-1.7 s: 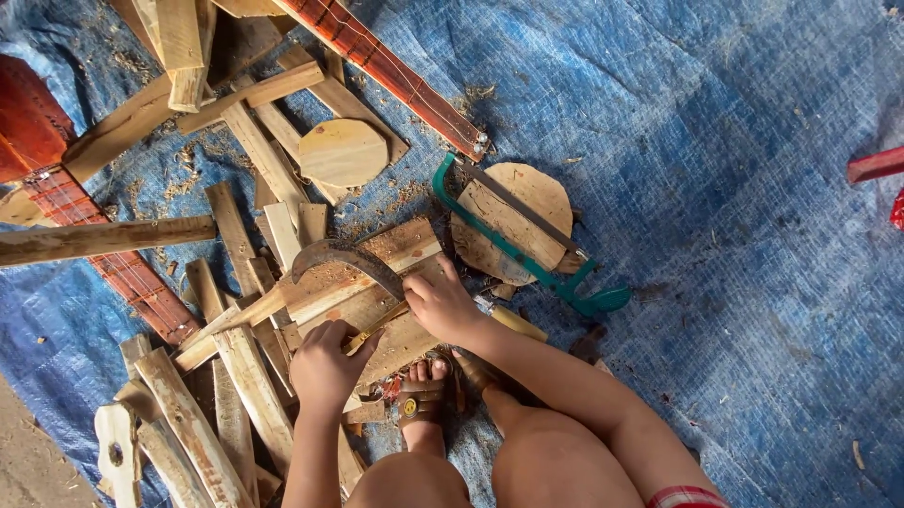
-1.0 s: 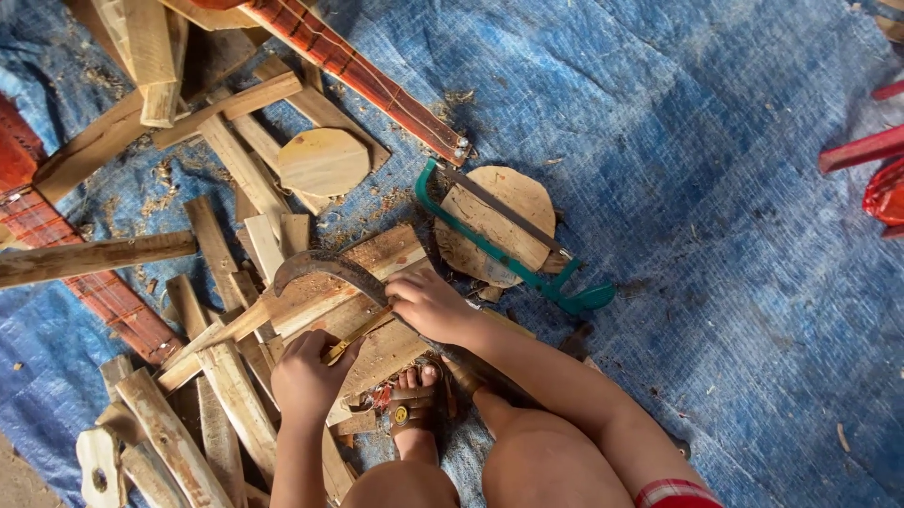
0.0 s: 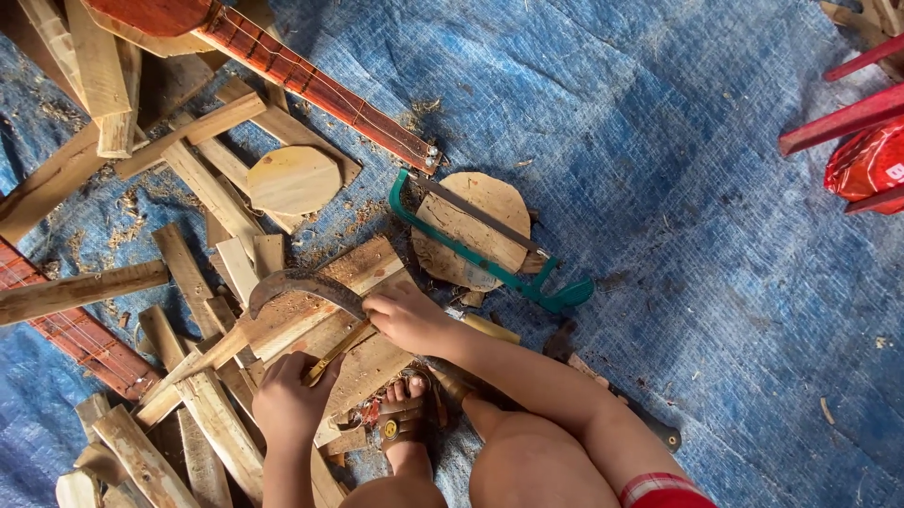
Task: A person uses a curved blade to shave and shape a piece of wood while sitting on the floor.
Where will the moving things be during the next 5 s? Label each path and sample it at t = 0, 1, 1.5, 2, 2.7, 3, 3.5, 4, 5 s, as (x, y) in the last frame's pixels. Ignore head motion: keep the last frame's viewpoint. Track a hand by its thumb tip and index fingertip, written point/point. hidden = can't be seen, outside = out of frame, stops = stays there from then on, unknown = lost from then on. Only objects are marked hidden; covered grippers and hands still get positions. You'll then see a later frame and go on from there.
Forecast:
curved billhook knife with dark handle: (355, 305) (356, 306) (358, 304) (354, 301) (371, 313) (375, 311) (377, 313) (380, 311) (393, 315)
thin yellowish wooden piece: (338, 350) (336, 355) (339, 351) (337, 350) (336, 345) (334, 343) (338, 340) (333, 336) (338, 329)
left hand: (336, 356)/(311, 372) (336, 360)/(312, 372) (339, 357)/(314, 370) (337, 355)/(314, 368) (332, 354)/(315, 349) (337, 351)/(321, 350) (334, 350)/(311, 348) (322, 349)/(307, 358) (332, 337)/(315, 356)
right hand: (379, 323)/(375, 319) (383, 323)/(379, 316) (379, 326)/(378, 314) (375, 329)/(369, 308) (433, 333)/(439, 306) (440, 333)/(450, 318) (429, 361)/(443, 372) (436, 365)/(445, 363) (431, 357)/(438, 347)

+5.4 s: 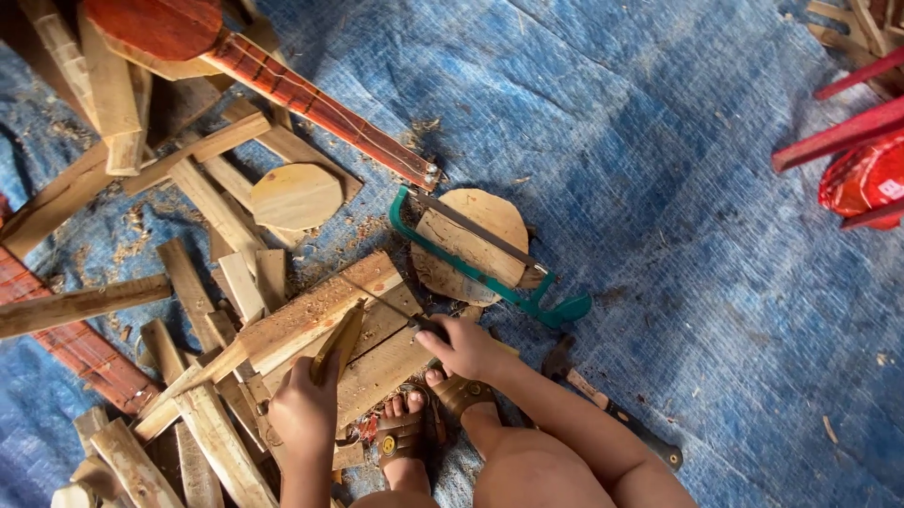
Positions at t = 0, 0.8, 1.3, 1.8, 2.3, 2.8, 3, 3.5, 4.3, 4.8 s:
curved billhook knife with dark handle: (407, 316) (383, 318) (387, 320) (390, 318) (392, 320) (394, 321) (397, 319) (389, 325) (388, 327) (390, 304)
right hand: (424, 338)/(426, 340) (415, 350)/(426, 364) (416, 343)/(429, 373) (421, 341)/(432, 376) (422, 339)/(428, 376) (424, 336)/(430, 377) (428, 330)/(434, 375) (414, 344)/(427, 374) (407, 352)/(432, 357) (415, 333)/(417, 340)

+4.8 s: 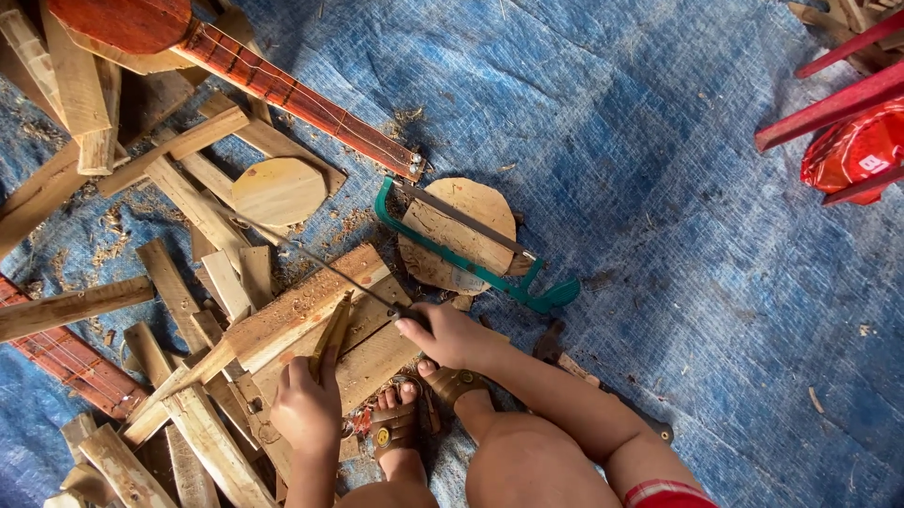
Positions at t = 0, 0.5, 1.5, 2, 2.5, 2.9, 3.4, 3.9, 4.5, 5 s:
curved billhook knife with dark handle: (379, 298) (383, 317) (384, 336) (392, 336) (409, 294) (382, 333) (394, 272) (375, 329) (402, 267) (381, 332)
thin yellowish wooden piece: (331, 337) (332, 336) (335, 356) (325, 355) (333, 343) (321, 348) (321, 349) (320, 355) (319, 356) (312, 357)
left hand: (323, 346)/(312, 369) (324, 345)/(315, 363) (343, 364)/(325, 382) (334, 363)/(311, 387) (338, 357)/(318, 378) (328, 358)/(308, 379) (327, 357)/(306, 381) (323, 362)/(306, 385) (325, 363)/(302, 388) (321, 376)/(304, 396)
right hand: (405, 326)/(407, 333) (407, 344)/(427, 351) (415, 356)/(434, 388) (417, 338)/(427, 379) (436, 332)/(450, 374) (404, 357)/(428, 366) (419, 310)/(427, 330) (402, 340)/(423, 372) (423, 301)/(432, 331) (402, 340)/(425, 380)

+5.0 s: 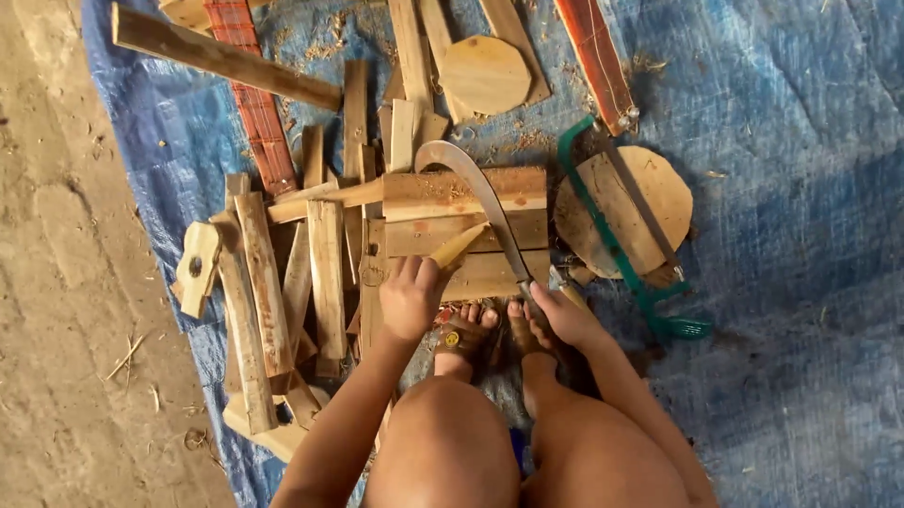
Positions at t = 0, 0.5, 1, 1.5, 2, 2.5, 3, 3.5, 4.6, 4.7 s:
curved billhook knife with dark handle: (517, 262) (526, 256) (522, 251) (524, 247) (660, 226) (544, 250) (552, 240) (526, 240) stops
thin yellowish wooden piece: (452, 250) (463, 239) (465, 237) (469, 235) (478, 219) (482, 210) (474, 208) (469, 198) stops
left hand: (450, 270)/(431, 278) (459, 254)/(442, 263) (475, 246)/(461, 247) (464, 246)/(447, 247) (477, 226)/(452, 233) (478, 217)/(455, 215) (474, 217)/(449, 214) (474, 205)/(456, 206) (471, 210)/(453, 202) (468, 207)/(445, 205)
right hand: (533, 281)/(533, 328) (541, 284)/(537, 316) (533, 272)/(531, 296) (532, 276)/(532, 300) (655, 261)/(612, 288) (553, 273)/(550, 308) (564, 267)/(557, 300) (534, 261)/(534, 306) (530, 266)/(530, 294) (532, 263)/(536, 285)

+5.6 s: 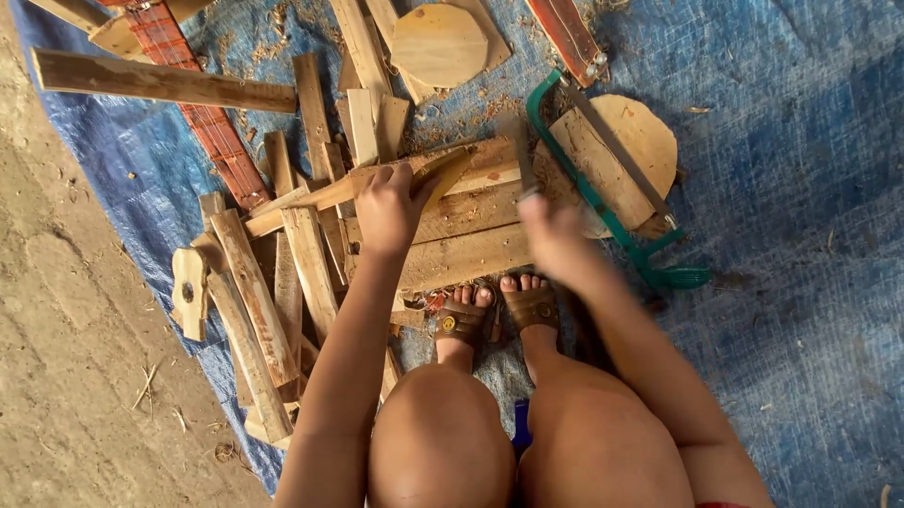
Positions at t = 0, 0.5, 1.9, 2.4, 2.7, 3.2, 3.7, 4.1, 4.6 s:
curved billhook knife with dark handle: (528, 181) (487, 213) (488, 248) (501, 231) (601, 178) (489, 222) (491, 219) (570, 157) (486, 218)
thin yellowish wooden piece: (435, 175) (419, 194) (398, 228) (431, 214) (428, 198) (412, 199) (404, 204) (407, 203) (414, 212)
left hand: (437, 181)/(409, 186) (420, 208)/(388, 225) (396, 249)/(363, 246) (431, 226)/(399, 236) (428, 208)/(392, 222) (414, 207)/(380, 219) (404, 208)/(368, 224) (407, 207)/(370, 222) (418, 210)/(382, 223)
right hand: (529, 195)/(531, 230) (498, 239)/(521, 254) (509, 261)/(512, 294) (516, 261)/(520, 284) (595, 220)/(571, 244) (502, 241)/(509, 279) (505, 240)/(504, 273) (570, 195)/(547, 231) (502, 243)/(522, 251)

